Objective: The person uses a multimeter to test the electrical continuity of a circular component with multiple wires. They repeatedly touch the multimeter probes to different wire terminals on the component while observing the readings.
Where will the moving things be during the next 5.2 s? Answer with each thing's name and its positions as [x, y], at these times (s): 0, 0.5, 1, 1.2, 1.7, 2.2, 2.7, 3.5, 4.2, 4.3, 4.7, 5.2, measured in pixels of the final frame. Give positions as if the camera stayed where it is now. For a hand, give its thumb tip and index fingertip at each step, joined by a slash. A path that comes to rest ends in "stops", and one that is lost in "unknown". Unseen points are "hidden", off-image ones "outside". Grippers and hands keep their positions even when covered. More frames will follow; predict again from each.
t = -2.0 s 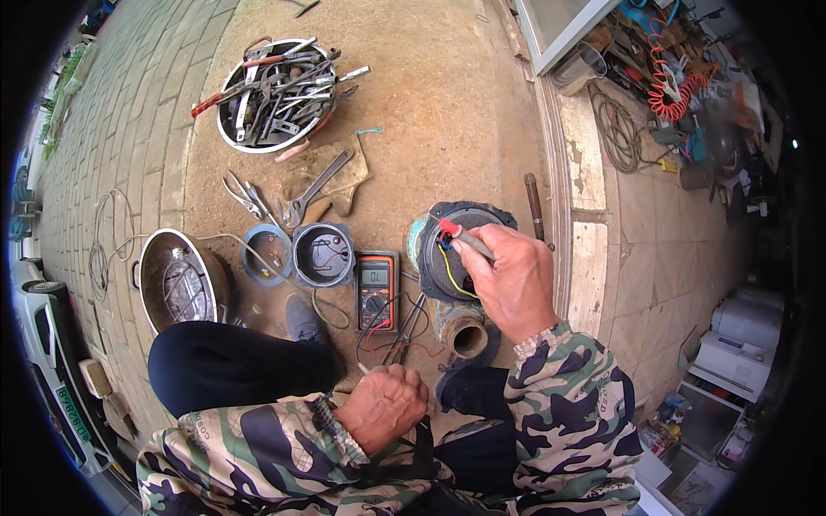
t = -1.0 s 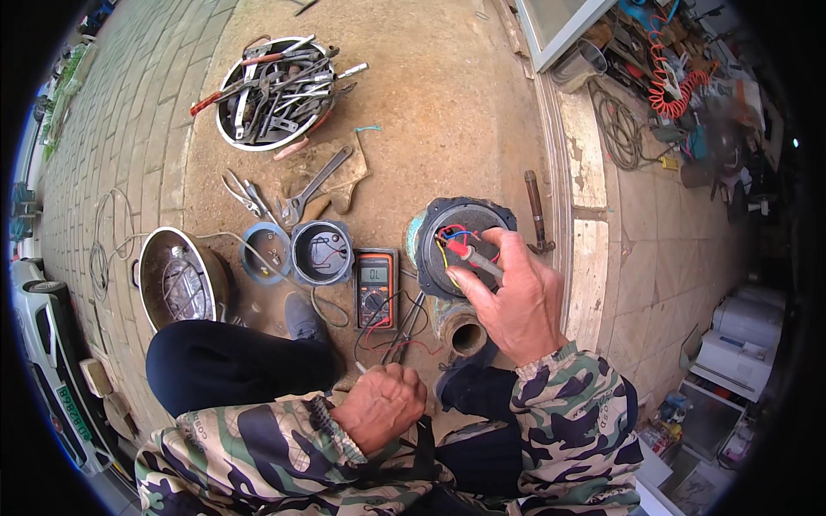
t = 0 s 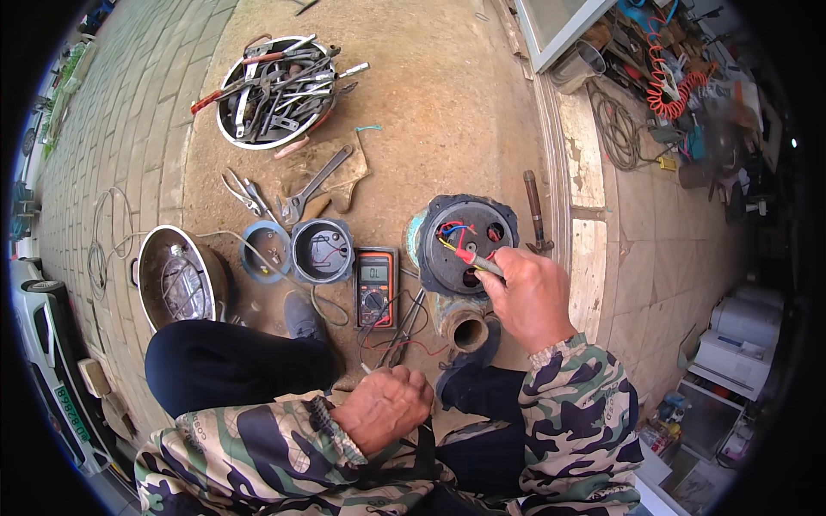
red-tipped multimeter probe: [481, 263] [567, 255] [598, 268] [568, 282] [543, 269] [542, 271] [539, 271] [530, 270] [514, 254] [514, 254] [509, 258] [506, 255]
black multimeter probe: [368, 370] [453, 429] [423, 214] [428, 216] [437, 220] [450, 219] hidden hidden hidden hidden hidden hidden
left hand: [411, 403]/[409, 394] [458, 444]/[471, 388] [439, 227]/[454, 210] [422, 211]/[431, 188] [426, 230]/[433, 213] [443, 232]/[465, 209] [449, 230]/[461, 218] [445, 219]/[450, 210] [445, 223]/[451, 214] [443, 224]/[451, 215] stops
right hand: [480, 277]/[495, 265] [565, 277]/[553, 265] [600, 289]/[588, 290] [568, 291]/[566, 286] [541, 277]/[543, 274] [542, 279]/[547, 276] [536, 282]/[543, 278] [528, 279]/[536, 277] [512, 263]/[502, 253] [512, 262]/[501, 250] [505, 267]/[502, 244] [501, 258]/[498, 232]

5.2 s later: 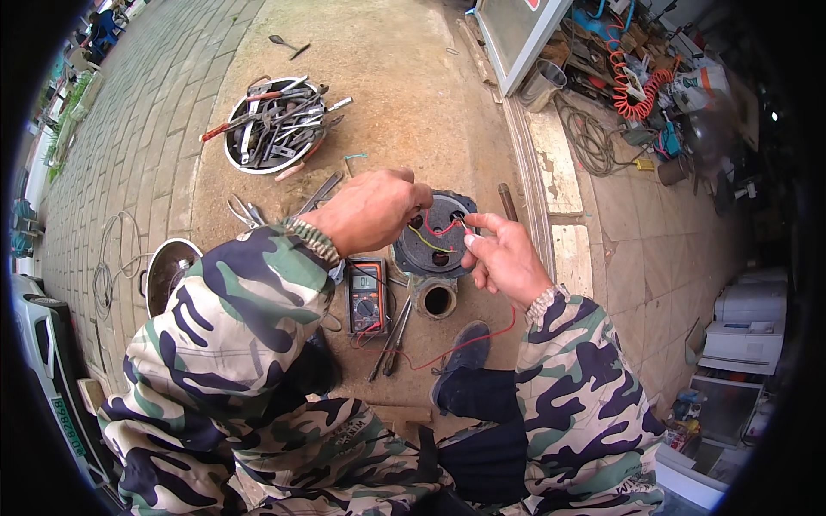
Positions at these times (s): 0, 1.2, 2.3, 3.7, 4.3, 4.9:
red-tipped multimeter probe: [472, 239] [469, 231] [473, 227] [465, 243] [469, 237] [469, 219]
black multimeter probe: hidden [425, 223] [423, 216] [423, 218] [420, 217] [398, 187]
left hand: [415, 213]/[422, 209] [431, 239]/[433, 222] [440, 239]/[437, 239] [436, 240]/[433, 239] [434, 245]/[433, 240] [415, 216]/[420, 186]
right hand: [466, 239]/[465, 222] [468, 227]/[461, 220] [455, 238]/[463, 240] [456, 236]/[462, 232] [455, 243]/[459, 234] [452, 224]/[457, 211]

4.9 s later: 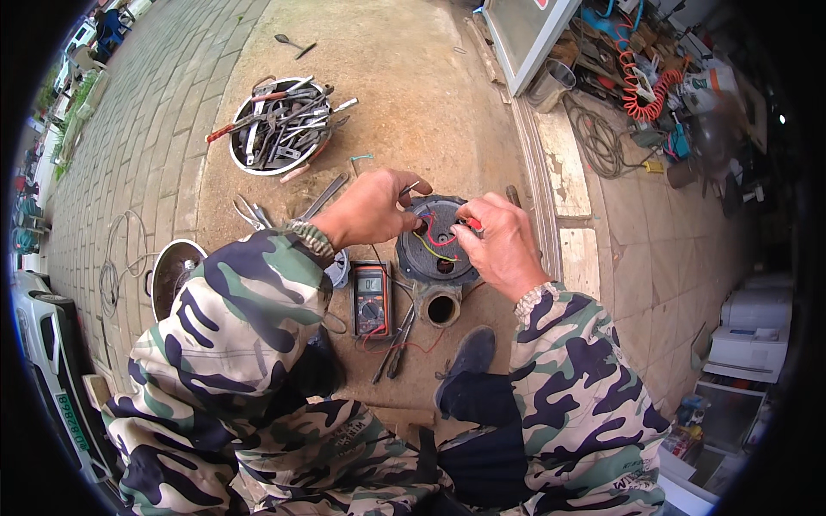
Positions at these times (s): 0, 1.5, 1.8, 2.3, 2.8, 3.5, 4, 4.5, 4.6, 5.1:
red-tipped multimeter probe: [476, 226] [473, 213] [470, 218] [459, 236] [476, 212] [470, 217] [508, 205] [507, 236] [494, 238] [495, 274]
black multimeter probe: [404, 192] [422, 203] [418, 199] [421, 199] [420, 197] [413, 200] [391, 175] [416, 198] [411, 198] hidden
left hand: [421, 222]/[427, 190] [430, 225]/[436, 227] [428, 224]/[433, 224] [433, 223]/[435, 224] [435, 219]/[437, 220] [427, 222]/[432, 220] [401, 189]/[407, 185] [414, 206]/[422, 184] [408, 208]/[410, 192] [418, 231]/[432, 215]
right hand: [459, 230]/[464, 217] [443, 224]/[445, 229] [452, 225]/[454, 213] [453, 228]/[451, 223] [441, 219]/[443, 220] [449, 228]/[454, 216] [501, 207]/[502, 209] [502, 236]/[510, 245] [491, 238]/[498, 248] [479, 249]/[471, 241]

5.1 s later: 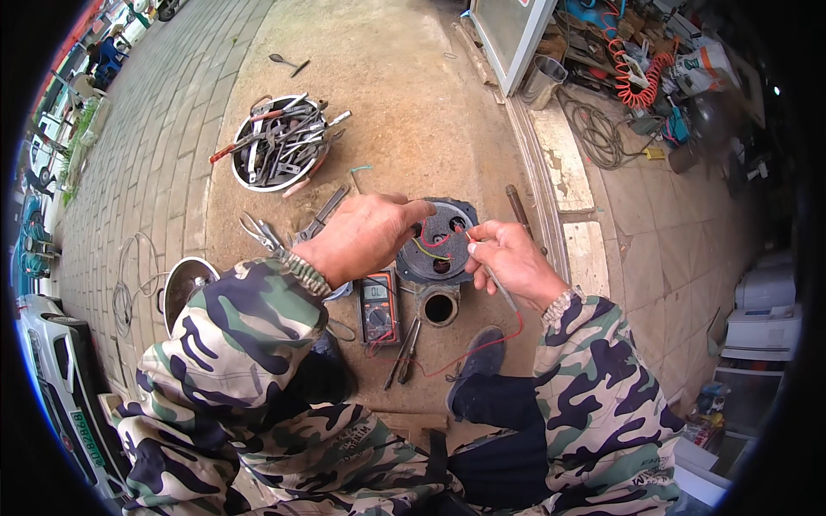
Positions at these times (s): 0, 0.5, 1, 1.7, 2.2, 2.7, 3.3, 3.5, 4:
red-tipped multimeter probe: [490, 271] [479, 273] [475, 273] [479, 268] [481, 267] [482, 268] [481, 282] [408, 366] [404, 319]
black multimeter probe: hidden hidden hidden hidden hidden hidden [416, 239] [377, 253] [248, 265]
left hand: [409, 233]/[422, 217] [406, 227]/[420, 218] [404, 226]/[420, 215] [400, 228]/[422, 215] [402, 228]/[423, 214] [402, 228]/[424, 214] [401, 243]/[411, 228] [359, 266]/[360, 253] [234, 281]/[235, 267]
right hand: [471, 246]/[465, 240] [460, 244]/[453, 240] [457, 243]/[449, 239] [456, 241]/[446, 237] [459, 243]/[449, 237] [459, 246]/[449, 239] [446, 285]/[458, 282] [403, 367]/[410, 362] [398, 322]/[402, 313]

